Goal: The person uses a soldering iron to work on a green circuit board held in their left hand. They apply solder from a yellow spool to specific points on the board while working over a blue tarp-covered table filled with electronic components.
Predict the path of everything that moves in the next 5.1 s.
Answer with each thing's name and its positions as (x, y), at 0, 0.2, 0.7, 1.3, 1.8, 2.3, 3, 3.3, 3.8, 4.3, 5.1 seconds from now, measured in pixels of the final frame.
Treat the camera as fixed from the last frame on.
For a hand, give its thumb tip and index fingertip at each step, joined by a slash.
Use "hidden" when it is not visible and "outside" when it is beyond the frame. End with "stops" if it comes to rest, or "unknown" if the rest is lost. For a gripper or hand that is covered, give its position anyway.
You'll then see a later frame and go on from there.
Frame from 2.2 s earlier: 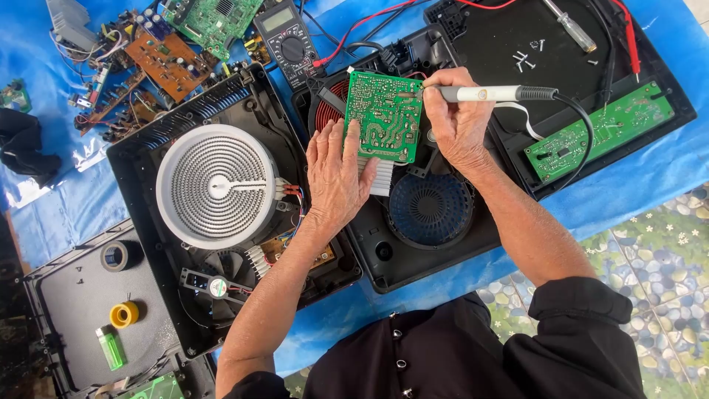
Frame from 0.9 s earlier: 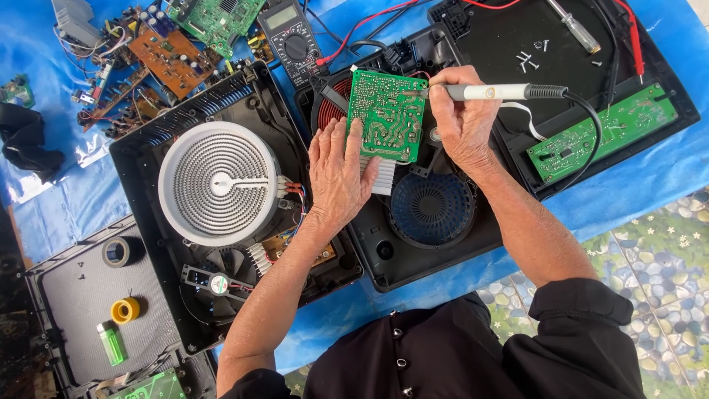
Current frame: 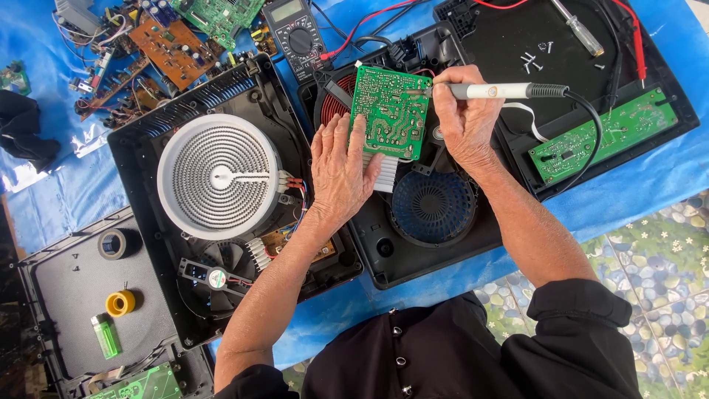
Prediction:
white and grey soldering iron: (497, 91) (496, 93) (497, 91) (496, 93) (494, 92) (493, 94) (491, 94) (490, 94) (488, 95) (486, 95) (480, 100)

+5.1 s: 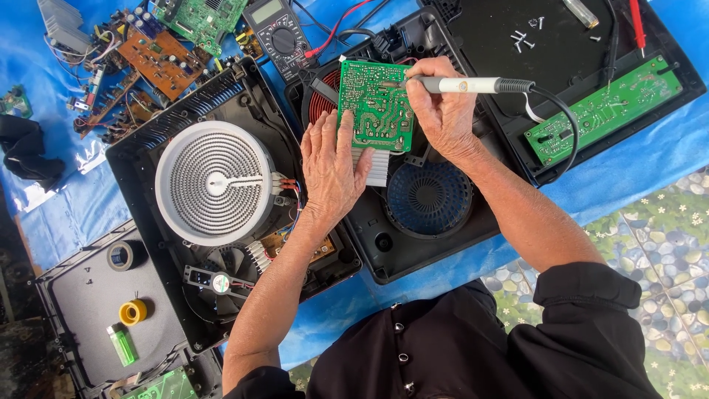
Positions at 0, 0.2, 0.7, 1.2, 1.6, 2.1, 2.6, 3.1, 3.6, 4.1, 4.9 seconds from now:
white and grey soldering iron: (464, 85) (455, 96) (455, 114) (434, 140) (442, 135) (440, 135) (442, 133) (455, 128) (457, 122) (453, 120) (467, 116)
left hand: (370, 146)/(347, 114) (369, 146)/(347, 114) (373, 148)/(347, 112) (396, 173)/(346, 112) stops
right hand: (412, 81)/(410, 80) (405, 84)/(405, 84) (402, 96)/(412, 96) (398, 117)/(402, 103) (402, 110)/(404, 98) (400, 112)/(402, 99) (401, 110)/(403, 100) (403, 106)/(407, 105) (406, 97)/(409, 96) (404, 96)/(409, 94) (411, 95)/(413, 97)

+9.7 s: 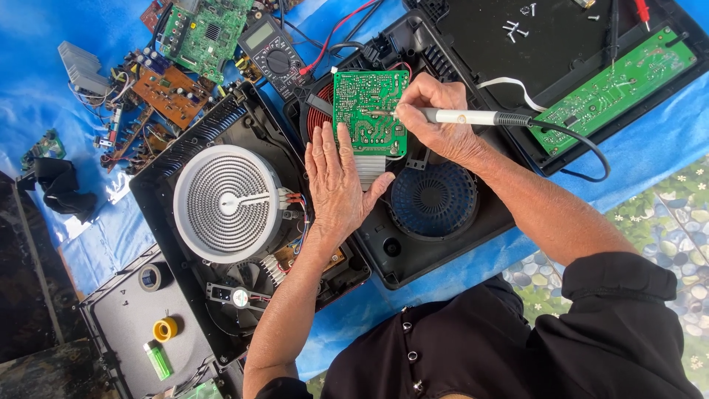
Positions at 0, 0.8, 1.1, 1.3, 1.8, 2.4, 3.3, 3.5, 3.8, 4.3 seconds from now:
white and grey soldering iron: (456, 116) (456, 113) (451, 122) (440, 139) (479, 101) (464, 115) (465, 116) (461, 120) (490, 73) (499, 84)
left hand: (393, 173)/(341, 127) (393, 173)/(341, 127) (393, 173)/(341, 127) (395, 176)/(341, 126) (394, 172)/(342, 126) (394, 172)/(341, 125) (395, 177)/(340, 125) (397, 179)/(341, 127) (391, 172)/(342, 125) (350, 148)/(365, 123)
right hand: (397, 105)/(406, 113) (400, 99)/(407, 107) (395, 108)/(404, 112) (391, 119)/(394, 114) (423, 83)/(427, 94) (406, 101)/(411, 105) (403, 104)/(405, 97) (395, 120)/(400, 92) (436, 75)/(427, 79) (440, 86)/(434, 88)

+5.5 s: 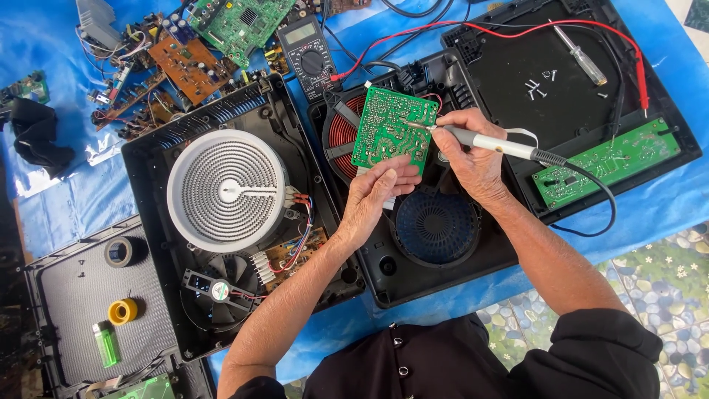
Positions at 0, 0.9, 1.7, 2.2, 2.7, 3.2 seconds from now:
white and grey soldering iron: (493, 144) (507, 148) (502, 145) (502, 144) (520, 135) (506, 137)
left hand: (391, 170)/(410, 156) (395, 172)/(410, 154) (402, 178)/(412, 157) (403, 179)/(412, 157) stops
right hand: (434, 127)/(439, 121) (441, 149)/(439, 154) (448, 121)/(450, 128) (447, 121)/(450, 130) (467, 119)/(457, 128) (454, 112)/(451, 121)

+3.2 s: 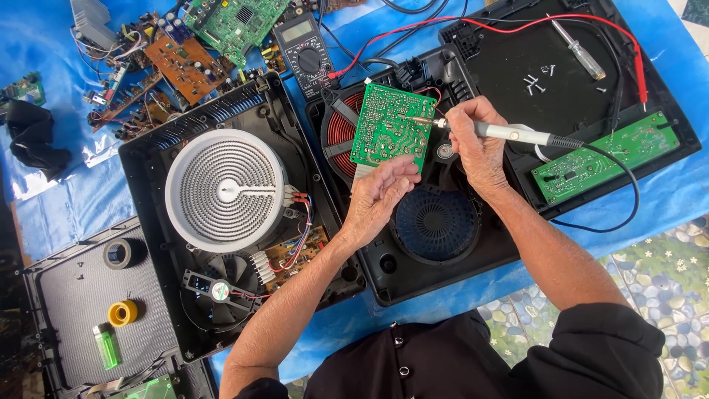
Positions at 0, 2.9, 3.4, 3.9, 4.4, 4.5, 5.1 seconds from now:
white and grey soldering iron: (505, 132) (453, 103) (486, 122) (497, 108) (486, 120) (485, 120) (477, 126)
yellow solder spool: (122, 313) (119, 247) (336, 123) (360, 114) (358, 127) stops
left hand: (406, 179)/(412, 158) (149, 232)/(115, 214) (351, 123)/(346, 98) (372, 110)/(366, 102) (371, 134)/(359, 109) stops
right hand: (453, 107)/(450, 117) (468, 128)/(476, 140) (434, 116)/(442, 102) (438, 96)/(441, 97) (424, 109)/(429, 108) (425, 111)/(428, 109) (416, 119)/(421, 115)

